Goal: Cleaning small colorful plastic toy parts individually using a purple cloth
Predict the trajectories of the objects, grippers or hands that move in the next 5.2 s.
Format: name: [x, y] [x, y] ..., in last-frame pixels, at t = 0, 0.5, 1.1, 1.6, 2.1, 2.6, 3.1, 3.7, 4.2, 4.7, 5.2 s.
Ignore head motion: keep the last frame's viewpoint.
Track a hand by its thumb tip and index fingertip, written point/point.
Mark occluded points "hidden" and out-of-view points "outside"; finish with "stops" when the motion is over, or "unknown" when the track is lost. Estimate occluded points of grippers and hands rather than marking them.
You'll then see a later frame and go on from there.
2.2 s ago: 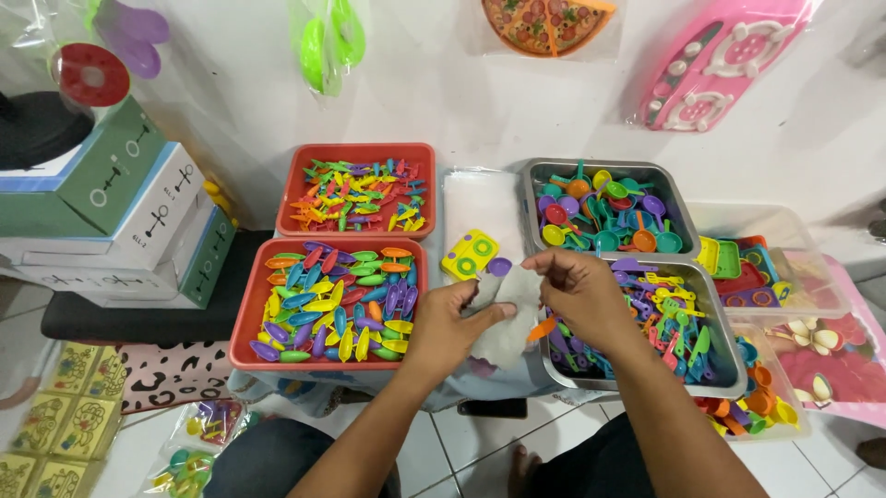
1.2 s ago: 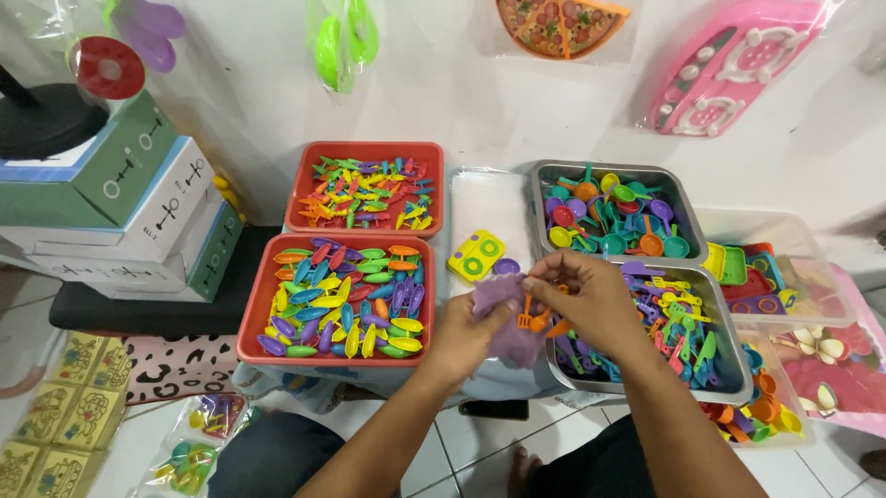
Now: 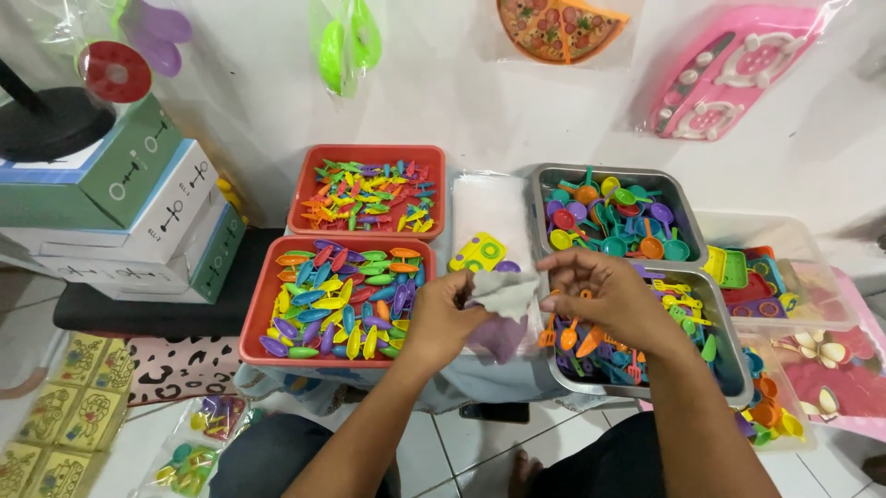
purple and gray cloth: [503, 311] [504, 304] [515, 319] [510, 300] [510, 305] [514, 291] [493, 277] [493, 291] stops
orange toy utensil set: [569, 333] [540, 318] [550, 332] [548, 329] [525, 346] [539, 332] [557, 251] [522, 313] [525, 285] [520, 269] [515, 253]
left hand: [485, 310]/[491, 301] [489, 281]/[504, 302] [516, 322]/[512, 331] [507, 310]/[500, 321] [501, 298]/[501, 323] [504, 302]/[504, 304] [469, 272]/[482, 264] [492, 278]/[493, 280] [496, 290]/[490, 283] [488, 285]/[488, 284] [490, 286]/[491, 272]
right hand: [547, 309]/[541, 285] [541, 281]/[546, 270] [528, 290]/[532, 279] [525, 290]/[515, 276] [526, 302]/[504, 287] [547, 295]/[540, 285] [576, 257]/[576, 250] [523, 301]/[526, 289] [524, 293]/[525, 279] [533, 294]/[530, 283] [530, 282]/[529, 272]

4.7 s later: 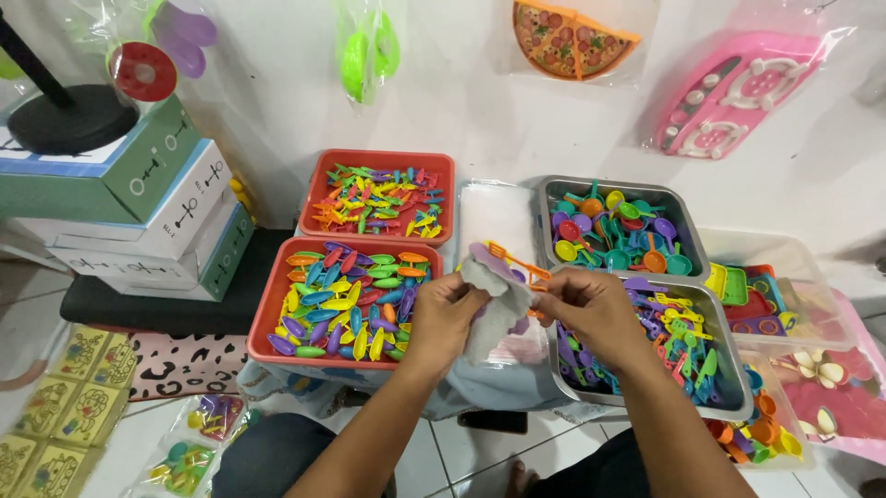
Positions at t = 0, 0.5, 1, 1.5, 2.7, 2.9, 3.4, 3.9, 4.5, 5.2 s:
purple and gray cloth: [496, 297] [499, 296] [495, 295] [488, 291] [461, 265] [466, 272] [491, 306] [502, 309] [508, 326] [508, 318]
orange toy utensil set: [525, 278] [520, 262] [520, 255] [523, 255] [534, 288] [561, 234] [511, 264] [540, 295] [548, 332] [549, 332]
left hand: [494, 293]/[494, 291] [496, 294]/[497, 280] [484, 294]/[490, 294] [476, 277]/[483, 280] [455, 257]/[452, 305] [457, 264]/[454, 303] [498, 287]/[480, 319] [510, 302]/[480, 337] [513, 343]/[492, 341] [502, 294]/[501, 325]
right hand: [537, 303]/[534, 292] [534, 291]/[534, 281] [517, 314]/[524, 269] [523, 293]/[539, 263] [568, 307]/[578, 234] [572, 280]/[580, 230] [511, 303]/[536, 249] [551, 287]/[550, 277] [540, 320]/[525, 280] [541, 311]/[535, 298]

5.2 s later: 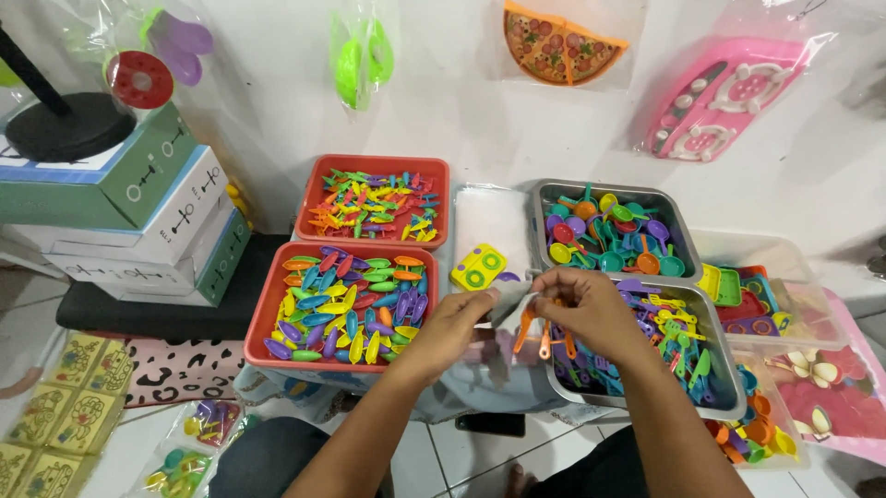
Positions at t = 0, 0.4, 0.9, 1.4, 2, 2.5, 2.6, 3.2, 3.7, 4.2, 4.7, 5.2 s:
purple and gray cloth: [504, 320] [512, 323] [513, 317] [513, 331] [509, 333] [501, 323] [500, 320] [506, 320] [503, 318] [509, 306] [484, 289] [464, 279]
orange toy utensil set: [544, 333] [541, 328] [542, 305] [549, 340] [542, 325] [531, 301] [528, 294] [528, 298] [530, 292] [545, 268] [572, 245] hidden
left hand: [498, 296]/[497, 327] [521, 322]/[501, 329] [473, 270]/[498, 290] [518, 328]/[518, 317] [506, 310]/[504, 322] [518, 308]/[507, 297] [514, 305]/[501, 293] [514, 311]/[508, 300] [502, 305]/[505, 310] [500, 292]/[502, 284] [487, 275]/[485, 276] [452, 264]/[436, 266]
right hand: [536, 313]/[530, 300] [535, 301]/[528, 286] [542, 283]/[540, 268] [525, 298]/[525, 284] [536, 295]/[533, 281] [534, 286]/[538, 262] [527, 296]/[535, 265] [528, 301]/[531, 290] [536, 288]/[540, 282] [552, 269]/[557, 268] [579, 246]/[585, 241] [521, 270]/[534, 243]

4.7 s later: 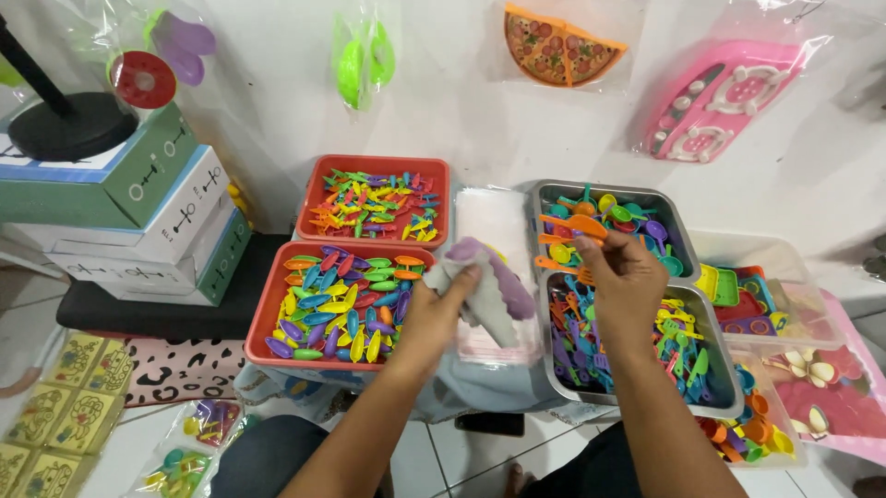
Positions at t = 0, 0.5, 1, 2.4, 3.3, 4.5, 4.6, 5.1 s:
purple and gray cloth: [485, 286] [465, 277] [502, 293] [515, 348] [579, 264] [504, 300] stops
orange toy utensil set: [572, 243] hidden hidden [498, 273] stops
left hand: [488, 272]/[486, 273] [453, 262]/[437, 264] [489, 288]/[495, 282] [489, 351]/[482, 321] [380, 189]/[381, 179] [495, 309]/[507, 299] [495, 310]/[507, 306] [494, 299]/[494, 298]
right hand: [579, 243]/[585, 239] [521, 268]/[534, 241] [522, 301]/[525, 291] [529, 350]/[535, 336] [602, 249]/[602, 247] [520, 303]/[514, 281] [518, 299]/[513, 281] [506, 304]/[509, 303]

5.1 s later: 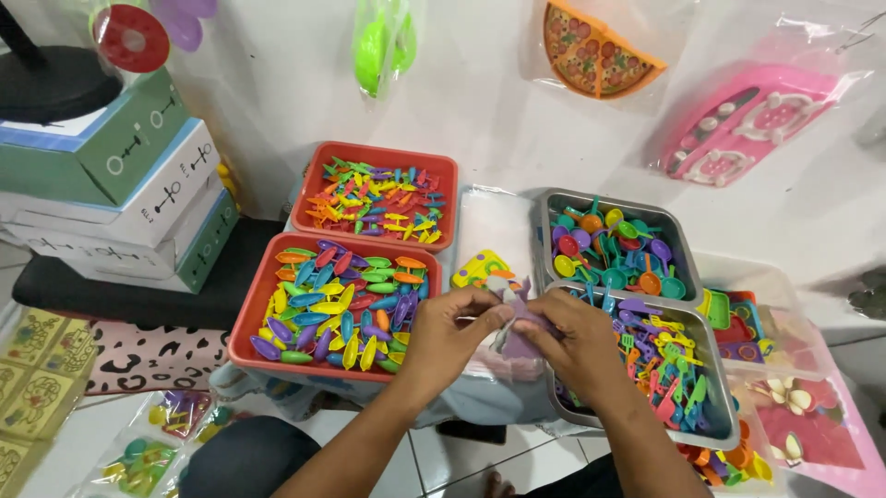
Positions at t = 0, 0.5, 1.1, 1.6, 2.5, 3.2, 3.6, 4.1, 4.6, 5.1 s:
purple and gray cloth: [514, 318] [516, 318] [525, 329] [535, 324] [542, 289] [524, 321] [536, 334] [546, 302] [591, 259] [595, 261]
small green toy part: hidden hidden hidden hidden [505, 287] [524, 305] [535, 310] [517, 286] [514, 272] [512, 281]
left hand: [506, 312]/[505, 311] [509, 318]/[507, 312] [500, 317]/[514, 315] [508, 327]/[522, 313] [507, 308]/[501, 285] [505, 322]/[510, 303] [513, 330]/[519, 316] [512, 306]/[508, 290] [501, 280]/[507, 272] [446, 249]/[454, 235]
right hand: [519, 320]/[521, 318] [520, 328]/[525, 313] [526, 316]/[528, 307] [534, 312]/[532, 309] [570, 291]/[556, 287] [521, 327]/[534, 309] [520, 332]/[532, 323] [558, 289]/[543, 288] [610, 250]/[608, 258] [617, 251]/[609, 249]

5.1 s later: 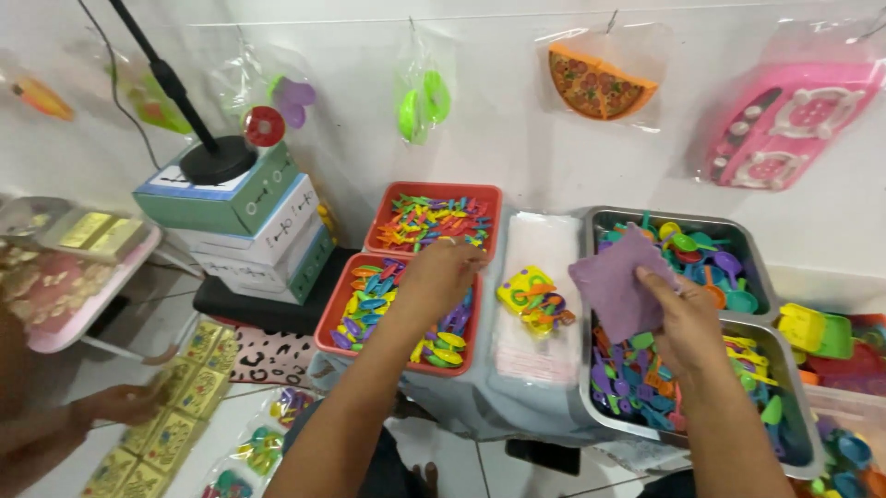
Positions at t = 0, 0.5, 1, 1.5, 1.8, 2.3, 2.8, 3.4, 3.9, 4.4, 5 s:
purple and gray cloth: [624, 284] [610, 286] [577, 300] [541, 329] [541, 338] [545, 335] [553, 323] [559, 328] [548, 319] [538, 309] [538, 311]
small purple toy part: hidden hidden [530, 292] [526, 308] [510, 314] hidden hidden [546, 307] [539, 299] [527, 291] [526, 293]
left hand: [477, 272]/[486, 262] [454, 315]/[452, 293] [516, 311]/[517, 284] [542, 317]/[524, 291] [524, 328]/[526, 287] [528, 324]/[509, 279] [538, 322]/[540, 310] [536, 318]/[540, 308] [527, 312]/[537, 295] [521, 303]/[525, 287] [521, 306]/[526, 290]
right hand: [645, 273]/[639, 272] [631, 277]/[622, 272] [596, 292]/[594, 294] [549, 337]/[544, 312] [559, 319]/[536, 327] [560, 328]/[546, 323] [565, 320]/[553, 312] [562, 321]/[557, 310] [552, 313]/[548, 302] [540, 303]/[535, 288] [540, 304]/[536, 290]

